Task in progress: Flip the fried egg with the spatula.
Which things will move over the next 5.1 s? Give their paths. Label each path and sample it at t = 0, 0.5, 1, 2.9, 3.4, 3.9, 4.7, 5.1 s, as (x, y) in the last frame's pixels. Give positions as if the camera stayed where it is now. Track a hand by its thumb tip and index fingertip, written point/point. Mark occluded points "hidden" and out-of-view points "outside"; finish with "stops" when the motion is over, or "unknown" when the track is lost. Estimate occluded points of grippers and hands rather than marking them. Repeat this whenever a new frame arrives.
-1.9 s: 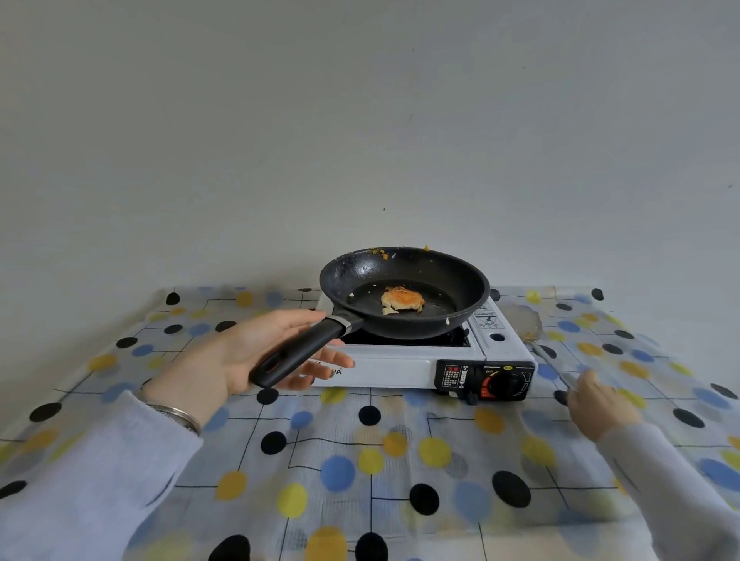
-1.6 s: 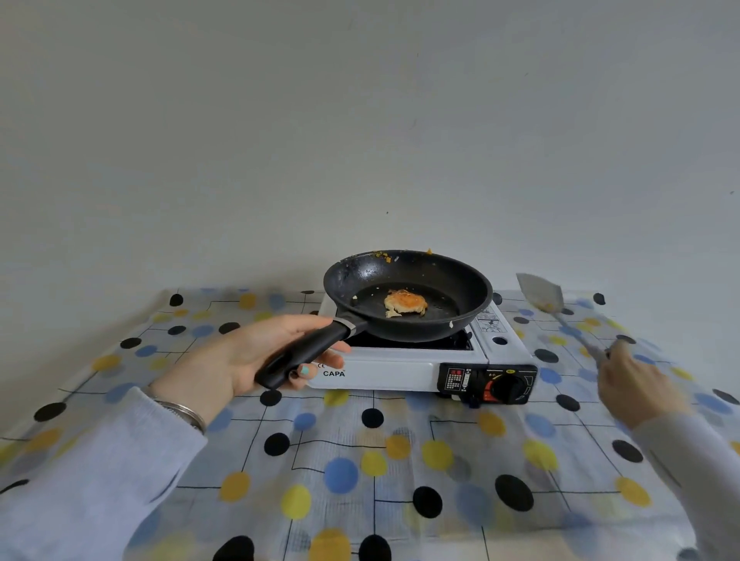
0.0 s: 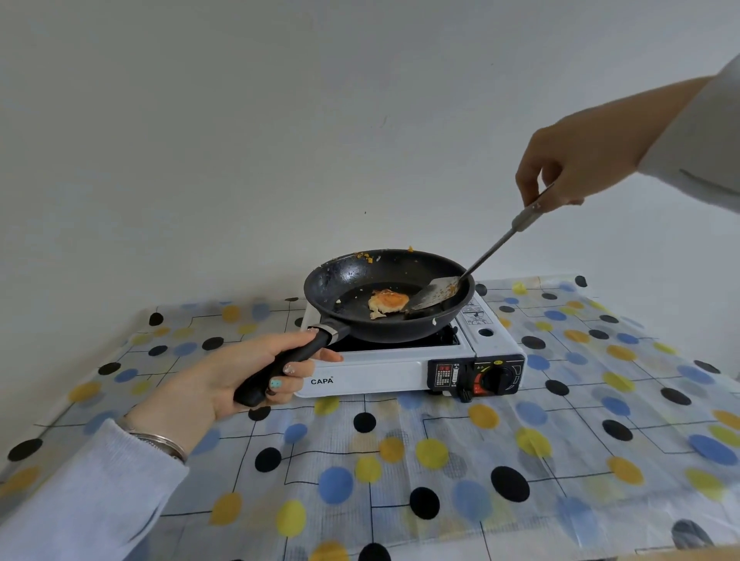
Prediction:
metal spatula: hidden hidden (495, 263) hidden (434, 294) (422, 297) (437, 305) (451, 309)
fried egg: (388, 302) (388, 302) (388, 302) (388, 302) (352, 291) (351, 285) (345, 294) (351, 293)

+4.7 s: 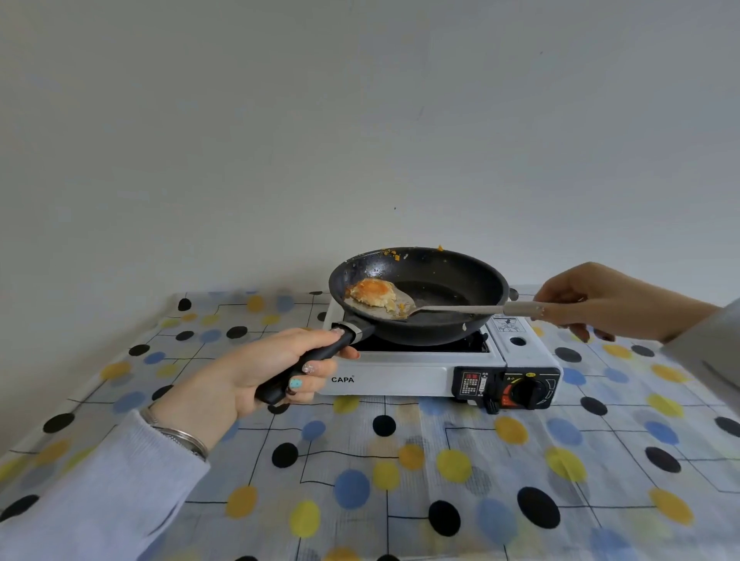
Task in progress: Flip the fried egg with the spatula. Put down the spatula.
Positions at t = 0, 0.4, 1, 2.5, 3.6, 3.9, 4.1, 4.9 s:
metal spatula: (468, 309) (484, 315) (500, 288) (513, 278) (575, 320) (574, 351) (572, 364) (571, 370)
fried egg: (372, 293) (379, 292) (412, 245) (397, 302) stops
right hand: (530, 311)/(538, 328) (558, 331)/(569, 346) (555, 318)/(536, 323) (570, 298)/(573, 328) (605, 340)/(617, 381) (602, 373)/(621, 418) (600, 386)/(622, 424) (598, 393)/(618, 424)

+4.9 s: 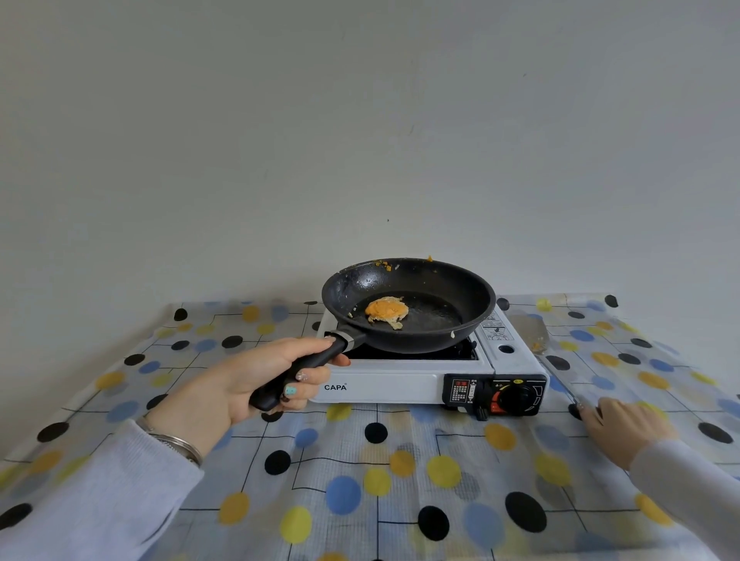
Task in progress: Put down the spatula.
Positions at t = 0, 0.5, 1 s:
right hand: (584, 399)/(604, 430) (577, 398)/(601, 426) (571, 366)/(609, 399)

